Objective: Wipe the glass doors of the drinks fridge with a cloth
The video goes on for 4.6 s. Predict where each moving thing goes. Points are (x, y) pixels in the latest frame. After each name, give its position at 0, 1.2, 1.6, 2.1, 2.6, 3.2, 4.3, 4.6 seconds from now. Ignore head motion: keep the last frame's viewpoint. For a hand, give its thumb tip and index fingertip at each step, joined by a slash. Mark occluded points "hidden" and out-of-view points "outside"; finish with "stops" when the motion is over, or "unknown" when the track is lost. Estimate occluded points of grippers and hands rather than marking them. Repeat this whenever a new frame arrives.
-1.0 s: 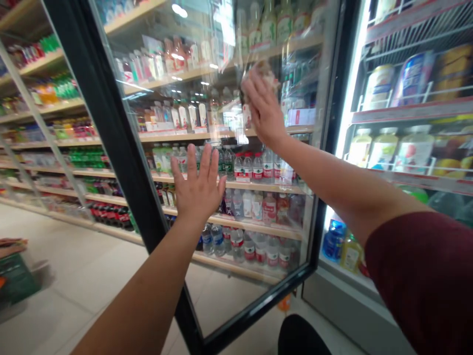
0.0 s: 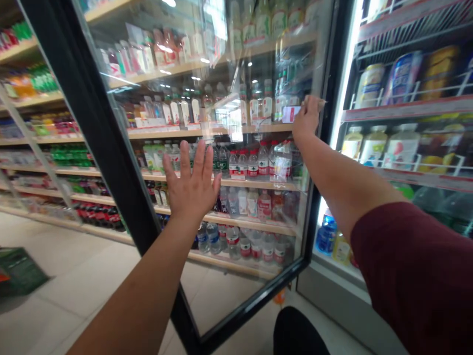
crumpled beige patterned cloth: (314, 106) (242, 16) (207, 18) (162, 35) (207, 64) (277, 108) (284, 192) (287, 155)
left hand: (220, 174)/(215, 144) (220, 175)/(215, 144) (220, 174)/(215, 146) (220, 175)/(214, 146) (220, 175)/(215, 146) (221, 176)/(214, 145) (212, 187)/(212, 161) (211, 218)/(201, 191)
right hand: (302, 114)/(305, 100) (235, 56)/(223, 22) (203, 60)/(172, 23) (168, 66)/(136, 38) (210, 91)/(187, 73) (266, 130)/(257, 114) (279, 197)/(274, 182) (276, 177)/(272, 160)

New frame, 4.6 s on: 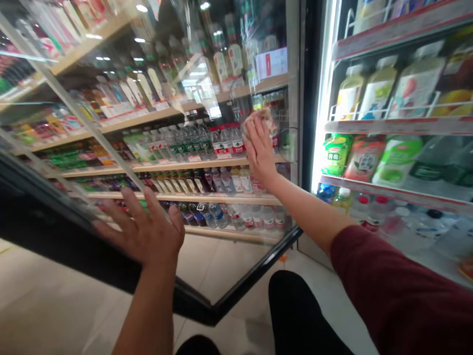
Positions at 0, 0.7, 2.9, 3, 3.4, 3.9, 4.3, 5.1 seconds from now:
crumpled beige patterned cloth: (259, 124) (211, 196) (180, 179) (197, 201) (193, 193) (73, 123) (95, 131) (56, 91)
left hand: (180, 210)/(152, 187) (183, 217)/(152, 192) (192, 199)/(195, 169) (198, 207)/(210, 184) (196, 199)/(206, 181) (143, 170)/(155, 131) (151, 177)/(162, 135) (155, 148)/(152, 105)
right hand: (250, 153)/(243, 134) (211, 211)/(187, 209) (225, 227)/(226, 191) stops

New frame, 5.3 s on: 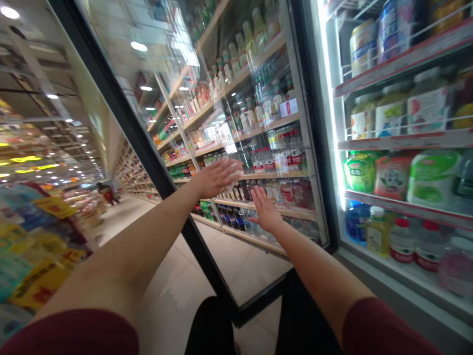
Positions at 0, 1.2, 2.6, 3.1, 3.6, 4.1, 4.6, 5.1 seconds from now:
crumpled beige patterned cloth: (230, 173) (209, 166) (230, 190) (223, 185) (228, 220) (228, 173) (235, 154) (237, 139)
left hand: (226, 177)/(232, 164) (215, 177)/(221, 161) (224, 197)/(235, 181) (221, 205)/(217, 181) (216, 174)/(206, 152) (215, 172)/(205, 157) (215, 174)/(205, 156) (215, 176)/(206, 152)
right hand: (250, 219)/(250, 191) (250, 218)/(250, 190) (251, 213)/(253, 190) (223, 204)/(217, 189) (233, 221)/(227, 218) (234, 186)/(227, 174) (234, 165)/(232, 150) (235, 154)/(232, 141)

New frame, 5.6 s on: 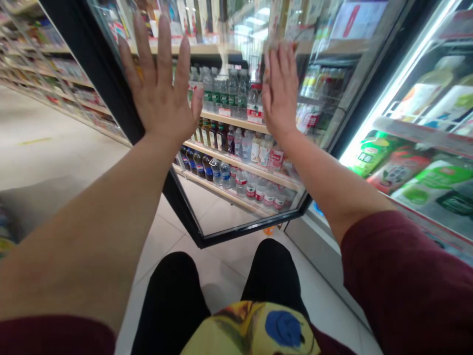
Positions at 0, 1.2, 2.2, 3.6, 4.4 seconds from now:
crumpled beige patterned cloth: (280, 54) outside outside outside (356, 39)
right hand: (270, 89)/(261, 54) (250, 37)/outside (198, 27)/outside (298, 40)/(294, 1) (340, 59)/(353, 37)

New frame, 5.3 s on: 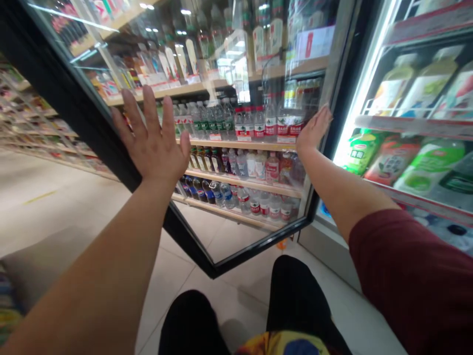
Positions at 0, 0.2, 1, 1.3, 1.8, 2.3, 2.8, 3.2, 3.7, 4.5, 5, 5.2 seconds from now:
crumpled beige patterned cloth: (323, 116) (313, 147) (294, 127) (278, 114) (244, 116) (232, 111) (198, 92) (159, 59) (180, 48) (231, 92) (265, 80) (272, 100)
right hand: (316, 121)/(322, 112) (309, 145)/(315, 137) (282, 141)/(284, 123) (269, 134)/(269, 112) (243, 141)/(233, 121) (236, 137)/(220, 117) (202, 108)/(181, 85) (166, 83)/(144, 49) (189, 81)/(166, 56) (237, 116)/(217, 101) (263, 107)/(252, 89) (270, 112)/(261, 92)

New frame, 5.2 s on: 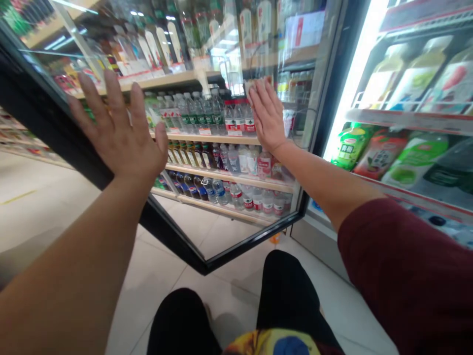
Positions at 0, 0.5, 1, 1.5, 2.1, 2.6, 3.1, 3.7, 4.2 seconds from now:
crumpled beige patterned cloth: (259, 91) (306, 116) (287, 130) (266, 145) (207, 129) (191, 155) (202, 100) outside (152, 94)
left hand: (167, 138)/(136, 83) (166, 136)/(137, 86) (168, 132)/(141, 87) (167, 132)/(142, 88) (166, 130)/(141, 89) (167, 132)/(146, 88) (164, 131)/(147, 90) (162, 131)/(130, 88) (187, 129)/(174, 92)
right hand: (257, 103)/(248, 82) (300, 110)/(304, 105) unknown

